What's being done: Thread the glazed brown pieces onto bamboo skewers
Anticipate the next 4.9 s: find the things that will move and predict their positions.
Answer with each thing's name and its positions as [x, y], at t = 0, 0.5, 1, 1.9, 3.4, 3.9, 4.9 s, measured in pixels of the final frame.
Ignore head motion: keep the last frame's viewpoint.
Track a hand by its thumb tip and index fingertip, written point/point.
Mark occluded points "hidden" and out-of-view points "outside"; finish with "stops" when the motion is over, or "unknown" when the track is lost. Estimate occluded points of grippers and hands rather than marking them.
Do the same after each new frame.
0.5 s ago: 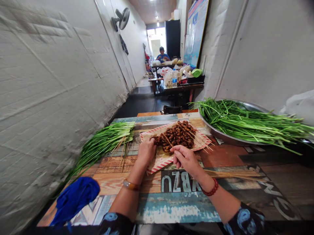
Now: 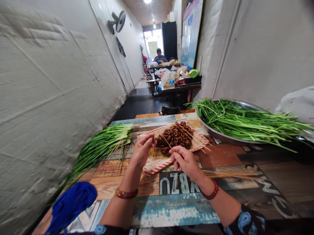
bamboo skewer: [169, 145] [167, 143] [170, 147] [165, 153] stops
glazed brown piece: [154, 141] [154, 144] [158, 146] [158, 145] [160, 145] [162, 147] [162, 148]
left hand: [153, 139]/[154, 135] [152, 143]/[153, 139] [157, 144]/[160, 140] [157, 143]/[159, 141] [160, 145]/[161, 142] [162, 146]/[163, 143] [161, 147]/[162, 144]
right hand: [173, 152]/[170, 153] [170, 150]/[169, 155] [176, 158]/[170, 155] [173, 162]/[166, 156] stops

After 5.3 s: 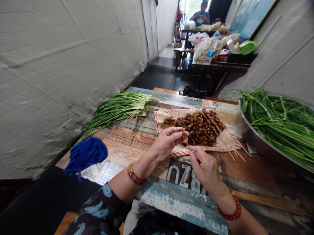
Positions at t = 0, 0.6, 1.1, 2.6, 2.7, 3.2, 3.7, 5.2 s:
bamboo skewer: [187, 144] [187, 144] [186, 143] [183, 135] [184, 134] [195, 131] [190, 132] [187, 137]
glazed brown piece: [184, 135] [183, 135] [183, 135] [187, 138] [188, 140] [196, 134] [192, 136] [188, 139]
left hand: [184, 134]/[184, 131] [182, 133]/[183, 130] [182, 133]/[182, 131] [187, 134]/[189, 133] [186, 132]/[188, 130] [184, 136]/[186, 133] [185, 141]/[186, 142] [180, 132]/[182, 124]
right hand: [192, 152]/[185, 149] [190, 151]/[185, 150] [189, 151]/[185, 149] [191, 149]/[187, 149] [193, 148]/[187, 146] [201, 146]/[195, 143] [198, 148]/[193, 144] [196, 151]/[189, 146]

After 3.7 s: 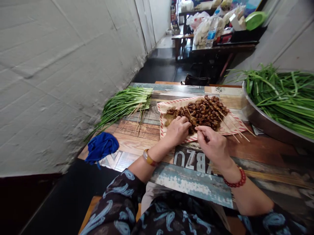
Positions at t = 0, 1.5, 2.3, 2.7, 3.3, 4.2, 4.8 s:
bamboo skewer: [192, 118] [189, 123] [182, 123] [182, 124] [182, 124] stops
glazed brown piece: [193, 122] [190, 125] [186, 128] stops
glazed brown piece: hidden [181, 115] [175, 114] [174, 114] [175, 114] [180, 117] [178, 116]
left hand: [188, 128]/[189, 129] [181, 118]/[183, 111] [175, 113]/[176, 109] [175, 111]/[175, 109] [176, 112]/[176, 109] [182, 117]/[182, 112] [178, 114]/[178, 111]
right hand: [200, 132]/[195, 129] [198, 135]/[191, 131] [195, 139]/[188, 134] [194, 139]/[188, 134] [194, 139]/[186, 134] stops

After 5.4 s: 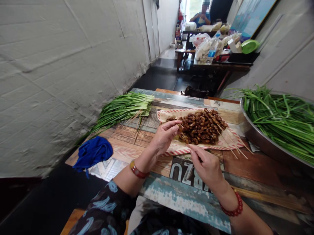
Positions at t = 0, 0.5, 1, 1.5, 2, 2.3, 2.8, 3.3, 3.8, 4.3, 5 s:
glazed brown piece: [185, 139] [186, 140] [186, 139] [185, 139] [183, 138] [183, 137] [183, 135] [187, 132] [183, 132] [186, 135] [182, 139]
glazed brown piece: [180, 129] [180, 130] [181, 129] [180, 129] [179, 128] [180, 129] [181, 128] [186, 129] [182, 128] [184, 130] [177, 127]
left hand: [180, 128]/[181, 123] [181, 128]/[183, 123] [179, 125]/[184, 126] [180, 127]/[183, 126] [178, 124]/[181, 120] [180, 125]/[181, 123] [182, 126]/[183, 123] [187, 131]/[189, 131] [182, 127]/[184, 127] [180, 125]/[186, 124] [176, 122]/[179, 122]
right hand: [193, 152]/[187, 146] [192, 152]/[187, 147] [193, 151]/[187, 146] [191, 151]/[186, 145] [191, 149]/[184, 144] [190, 148]/[183, 143] [189, 145]/[183, 141] [191, 145]/[188, 144] [191, 148]/[186, 149] [192, 148]/[187, 149] [190, 150]/[187, 153]

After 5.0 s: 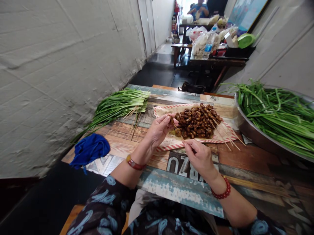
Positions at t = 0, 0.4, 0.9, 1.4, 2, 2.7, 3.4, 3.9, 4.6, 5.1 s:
bamboo skewer: [178, 132] [179, 132] [196, 123] [196, 124] [187, 126] [176, 129] [175, 129] [176, 129] stops
glazed brown piece: [178, 133] [179, 133] [196, 125] [196, 124] [189, 128] [179, 133] [179, 134] [179, 134] stops
glazed brown piece: [172, 122] [175, 124] [193, 119] [194, 119] [185, 122] [174, 126] [173, 127] [174, 127] [175, 127] [177, 126]
left hand: [172, 117]/[174, 117] [175, 120]/[177, 119] [173, 117]/[174, 115] [181, 135]/[183, 135] [171, 119]/[172, 113] [166, 114]/[167, 112] [166, 114]/[166, 114] [169, 116]/[167, 116] [171, 118]/[170, 117] [173, 117]/[176, 117]
right hand: [186, 144]/[182, 147] [186, 143]/[183, 145] [201, 135]/[197, 136] [201, 134]/[196, 134] [197, 140]/[191, 138] [188, 146]/[181, 142] [188, 146]/[181, 142] [188, 146]/[181, 142] [187, 145]/[179, 141] [188, 143]/[182, 139]

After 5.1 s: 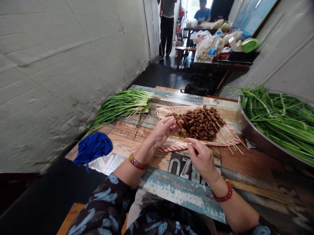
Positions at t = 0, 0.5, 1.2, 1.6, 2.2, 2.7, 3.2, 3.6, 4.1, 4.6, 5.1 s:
left hand: [177, 118]/[179, 118] [186, 130]/[189, 127] [187, 131]/[189, 131] [181, 122]/[184, 121] [180, 124]/[183, 123] [176, 119]/[181, 118] [170, 116]/[173, 115] [171, 117]/[174, 117] [172, 117]/[176, 116] [179, 122]/[180, 123] [183, 126]/[185, 124]
right hand: [190, 145]/[185, 141] [190, 143]/[187, 142] [191, 143]/[187, 145] [189, 144]/[187, 145] [189, 145]/[186, 149] [189, 145]/[187, 148] [188, 146]/[184, 149] [188, 146]/[184, 149] [188, 145]/[185, 147] [188, 144]/[185, 145] [191, 142]/[188, 143]

